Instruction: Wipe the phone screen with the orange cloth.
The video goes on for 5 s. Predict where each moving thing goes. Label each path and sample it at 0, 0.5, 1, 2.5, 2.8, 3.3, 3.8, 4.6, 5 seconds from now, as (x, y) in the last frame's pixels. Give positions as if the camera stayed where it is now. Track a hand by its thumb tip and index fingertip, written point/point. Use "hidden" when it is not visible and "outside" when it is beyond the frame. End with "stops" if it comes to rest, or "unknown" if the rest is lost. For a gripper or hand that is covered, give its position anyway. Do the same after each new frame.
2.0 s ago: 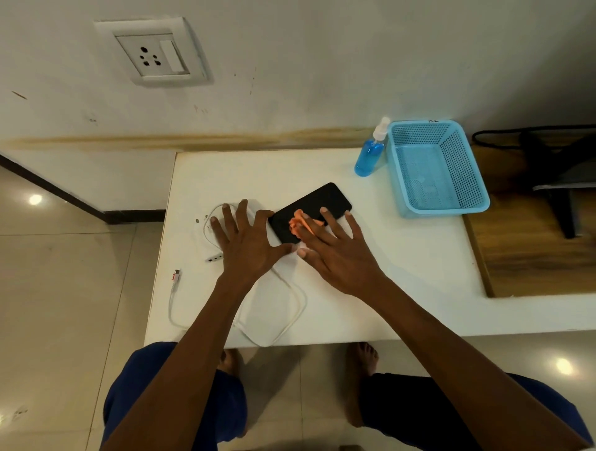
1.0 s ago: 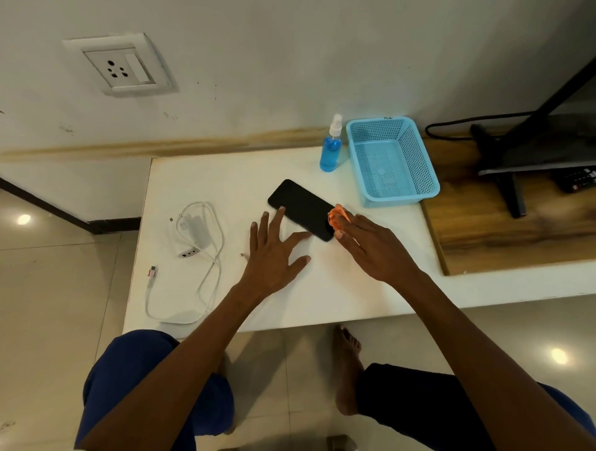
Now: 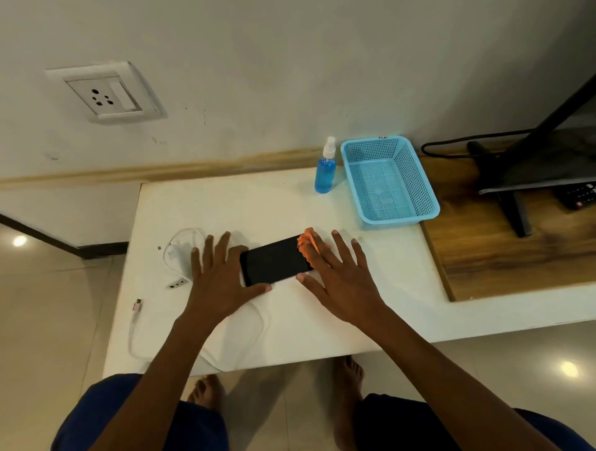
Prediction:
black smartphone: (279, 259) (270, 251) (268, 253) (276, 258) (270, 254) (268, 254) (268, 263) (266, 260) (272, 266)
orange cloth: (307, 244) (309, 229) (281, 239) (316, 238) (305, 225) (276, 256) (317, 246) (313, 229) (327, 254)
right hand: (302, 274)/(308, 242) (297, 261)/(309, 228) (274, 272)/(280, 238) (309, 265)/(318, 234) (299, 252)/(306, 222) (277, 288)/(274, 257) (312, 275)/(319, 242) (309, 257)/(315, 225) (323, 283)/(325, 248)

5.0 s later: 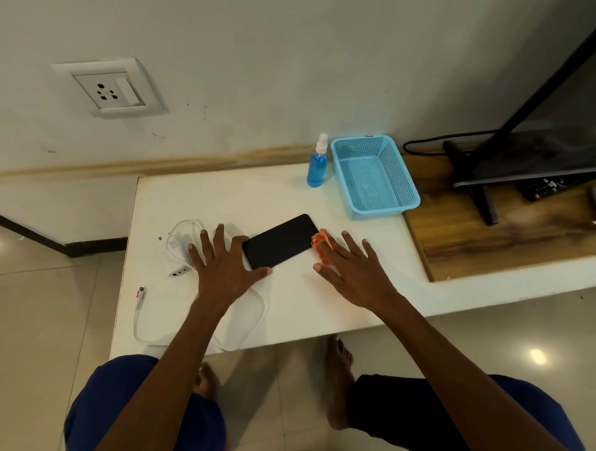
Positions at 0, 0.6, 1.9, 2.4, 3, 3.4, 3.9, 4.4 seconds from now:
black smartphone: (281, 242) (317, 238) stops
orange cloth: (320, 242) (325, 208) (316, 219) (310, 223) (328, 212) (373, 194) (365, 200) (365, 200)
left hand: (269, 267)/(244, 238) (259, 221)/(265, 218) (308, 223)/(297, 222) (298, 228)/(295, 224) (319, 208)/(322, 204) (369, 180)/(372, 179) (363, 184)/(359, 180) (362, 173)/(362, 174)
right hand: (319, 266)/(319, 236) (321, 213)/(323, 198) (312, 219)/(317, 212) (320, 208)/(318, 211) (337, 204)/(336, 200) (398, 195)/(395, 196) (396, 189)/(396, 193) (388, 183)/(386, 185)

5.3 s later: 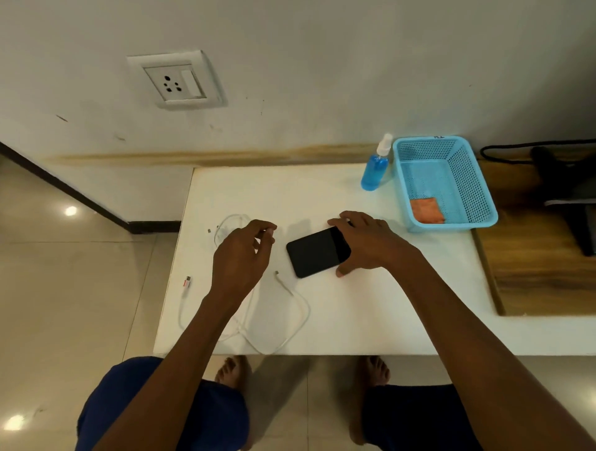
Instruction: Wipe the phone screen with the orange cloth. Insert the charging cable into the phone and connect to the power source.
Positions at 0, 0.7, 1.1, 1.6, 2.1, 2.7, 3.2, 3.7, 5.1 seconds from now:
black smartphone: (320, 251) (308, 231) (293, 234) (292, 231) (292, 231) (292, 231) (292, 231) (291, 232) (236, 215)
white charging cable: (248, 312) (248, 312) (248, 312) (248, 312) (248, 312) (232, 291) (234, 275) (268, 270) (238, 305)
left hand: (267, 232)/(273, 228) (253, 231)/(259, 228) (229, 227)/(234, 226) (166, 239)/(175, 236) (166, 261)/(171, 267) (183, 292)/(170, 293) (193, 280)/(176, 280) (233, 249)/(237, 254) (183, 207)/(238, 186)
right hand: (335, 272)/(330, 221) (312, 252)/(332, 213) (291, 258)/(313, 221) (265, 277)/(277, 271) (279, 289)/(281, 265) (279, 286)/(288, 281) (321, 256)/(324, 255) (292, 259)/(319, 245) (276, 234)/(296, 203)

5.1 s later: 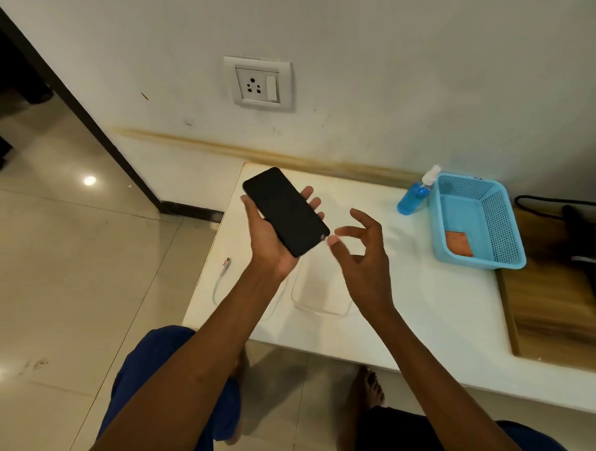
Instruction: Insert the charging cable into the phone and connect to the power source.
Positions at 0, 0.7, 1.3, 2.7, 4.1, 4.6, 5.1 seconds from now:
black smartphone: (286, 212) (241, 199) (233, 204) (230, 203) (234, 206) (241, 204) (246, 206)
white charging cable: (296, 288) (285, 259) (280, 259) (279, 271) stops
left hand: (248, 195)/(296, 187) (204, 189)/(248, 172) (190, 191)/(248, 168) (188, 192)/(241, 168) (193, 195)/(250, 173) (200, 191)/(256, 171) (208, 191)/(262, 174)
right hand: (329, 235)/(349, 211) (318, 222)/(314, 213) (294, 228)/(297, 222) (287, 236)/(291, 236) (289, 237)/(294, 236) (283, 235)/(292, 228) (286, 234)/(297, 228)

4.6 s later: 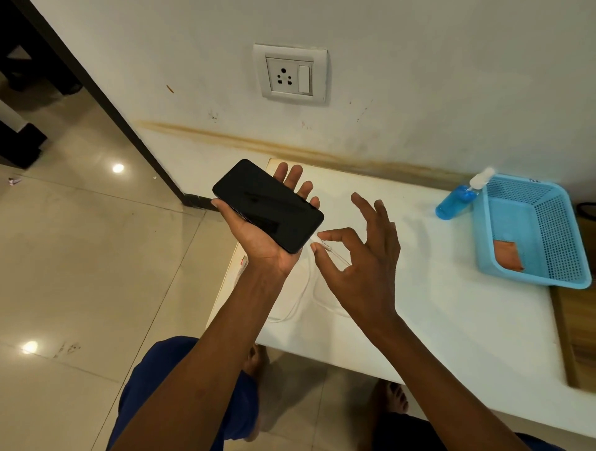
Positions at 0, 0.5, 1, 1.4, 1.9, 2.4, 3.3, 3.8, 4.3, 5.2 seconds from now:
black smartphone: (268, 206) (273, 208) (271, 207) (272, 206) (273, 206) (269, 205) (284, 206) (325, 223) (339, 235) (363, 248)
white charging cable: (314, 285) (313, 286) (311, 286) (312, 287) (312, 287) (311, 286) (331, 313) stops
left hand: (227, 194)/(285, 171) (234, 194)/(291, 174) (233, 191)/(290, 171) (231, 192)/(292, 170) (234, 192)/(293, 172) (227, 191)/(289, 169) (242, 188)/(296, 175) (291, 190)/(332, 205) (308, 202)/(335, 216) (325, 210)/(348, 238)
right hand: (314, 243)/(324, 236) (317, 243)/(328, 235) (315, 245)/(327, 236) (317, 242)/(327, 238) (317, 244)/(328, 239) (315, 246)/(325, 240) (354, 218)/(352, 222) (365, 227)/(352, 220) (364, 232)/(357, 231) (383, 246)/(383, 242)

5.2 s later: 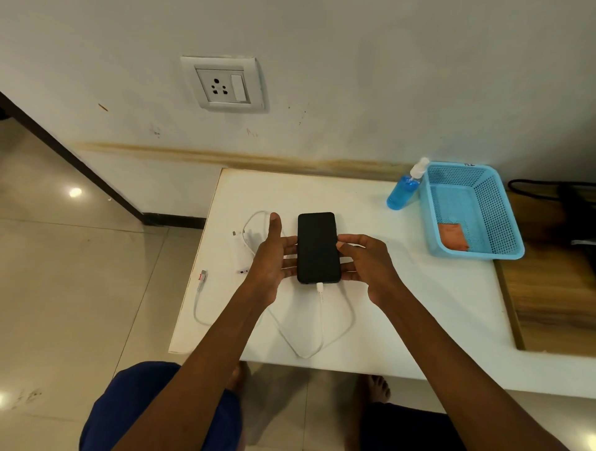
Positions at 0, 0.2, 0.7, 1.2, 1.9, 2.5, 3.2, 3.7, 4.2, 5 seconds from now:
white charging cable: (277, 325) (277, 325) (277, 325) (277, 325) (277, 325) (277, 325) (185, 319) (242, 300) (289, 303) (326, 304)
white charger adapter: (242, 253) (242, 253) (242, 253) (242, 253) (242, 253) (240, 251) (233, 219) (321, 205) (357, 208) (366, 216)
left hand: (275, 215)/(304, 239) (277, 213)/(304, 239) (282, 213)/(303, 234) (284, 217)/(296, 232) (204, 228)/(209, 229) (176, 277)/(171, 272) (180, 255)/(181, 251) (257, 218)/(262, 221) (325, 231)/(337, 236) (355, 242)/(360, 253)
right hand: (338, 243)/(337, 239) (340, 248)/(336, 244) (350, 247)/(348, 236) (348, 241)/(349, 234) (291, 221)/(281, 229) (226, 255)/(246, 228) (215, 224)/(234, 210) (324, 180)/(319, 199) (363, 195)/(359, 199) (376, 198)/(366, 202)

